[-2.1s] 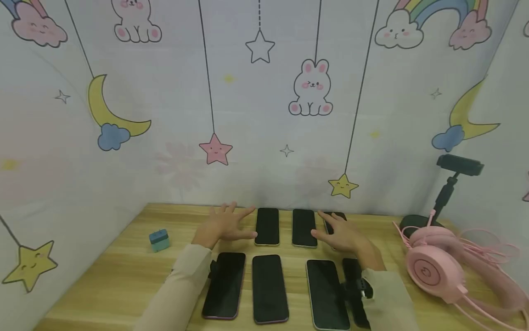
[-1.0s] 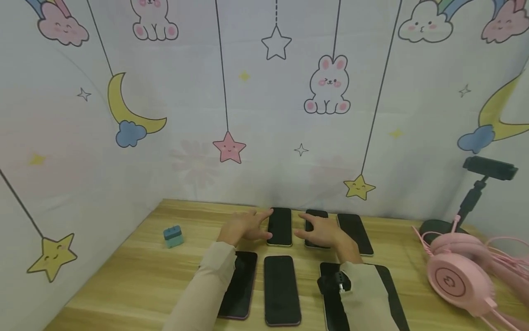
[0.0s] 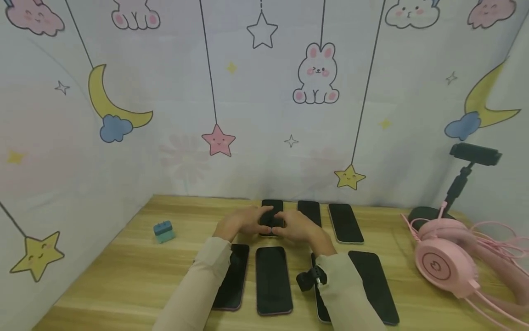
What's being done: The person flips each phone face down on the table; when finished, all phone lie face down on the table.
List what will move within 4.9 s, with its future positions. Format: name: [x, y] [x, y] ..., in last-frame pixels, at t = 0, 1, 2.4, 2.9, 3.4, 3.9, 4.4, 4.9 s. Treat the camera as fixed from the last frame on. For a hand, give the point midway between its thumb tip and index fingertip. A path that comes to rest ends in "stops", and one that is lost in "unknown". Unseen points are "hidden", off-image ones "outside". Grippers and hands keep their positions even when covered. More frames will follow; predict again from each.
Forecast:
left hand: [268, 217] [270, 213] [273, 203] [271, 204] [266, 210] [259, 210] [259, 215] [262, 218]
right hand: [269, 222] [273, 215] [277, 196] [271, 203] [269, 212] [268, 216] [273, 216] [276, 219]

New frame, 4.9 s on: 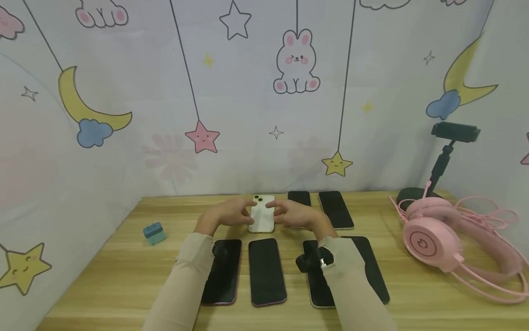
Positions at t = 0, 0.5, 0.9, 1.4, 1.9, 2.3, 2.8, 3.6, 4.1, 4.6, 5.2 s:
left hand: [251, 213] [257, 214] [266, 215] [280, 213] [288, 217] [289, 216] [291, 215] [300, 211] [300, 212] [300, 208] [296, 205]
right hand: [266, 212] [273, 210] [282, 207] [296, 205] [305, 207] [306, 207] [306, 202] [302, 196] [302, 197] [296, 200] [293, 203]

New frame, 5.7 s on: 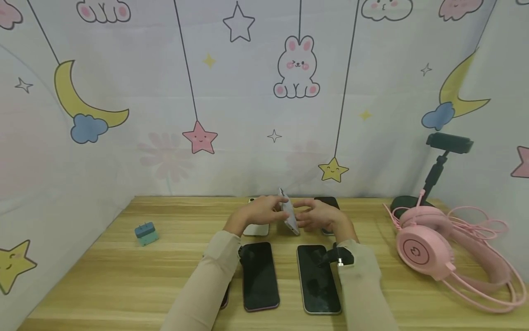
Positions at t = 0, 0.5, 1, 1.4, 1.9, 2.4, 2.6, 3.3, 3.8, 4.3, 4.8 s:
left hand: [285, 207] [283, 207] [284, 210] [285, 212] [288, 214] [287, 215] [288, 216] [288, 217] [287, 213] [292, 218] [305, 217]
right hand: [290, 210] [291, 211] [295, 211] [296, 211] [297, 211] [298, 210] [298, 210] [299, 212] [300, 210] [304, 209] [311, 209]

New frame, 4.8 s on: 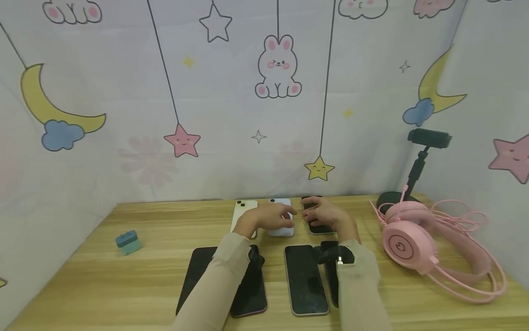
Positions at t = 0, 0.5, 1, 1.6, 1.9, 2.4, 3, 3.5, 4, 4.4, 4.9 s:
left hand: [292, 217] [300, 219] [303, 220] [307, 222] stops
right hand: [298, 209] [310, 206] [315, 206] [323, 208] [324, 208] [326, 212] [321, 206] [327, 209] [325, 209] [320, 203] [314, 203]

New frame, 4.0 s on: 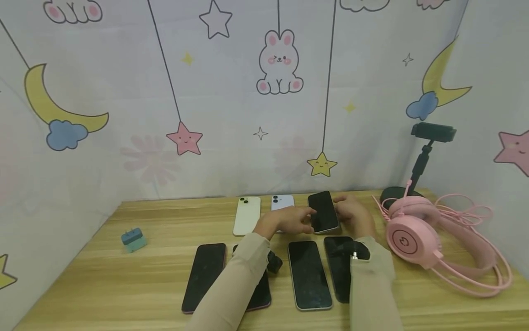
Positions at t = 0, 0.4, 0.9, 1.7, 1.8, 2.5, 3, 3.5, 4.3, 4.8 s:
lavender phone: [323, 212] [320, 209] [317, 208] [310, 209] [309, 209] [308, 211] [310, 212] [316, 213] stops
right hand: [327, 205] [322, 200] [317, 200] [308, 204] [307, 204] [306, 204] [312, 205] [319, 206] stops

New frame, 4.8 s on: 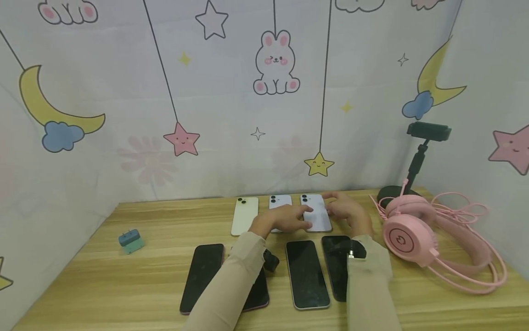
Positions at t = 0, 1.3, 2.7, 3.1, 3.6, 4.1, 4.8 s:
left hand: [308, 216] [291, 211] [223, 225] [212, 235] [201, 245] stops
right hand: [319, 202] [287, 196] [233, 222] [223, 232] [215, 242] stops

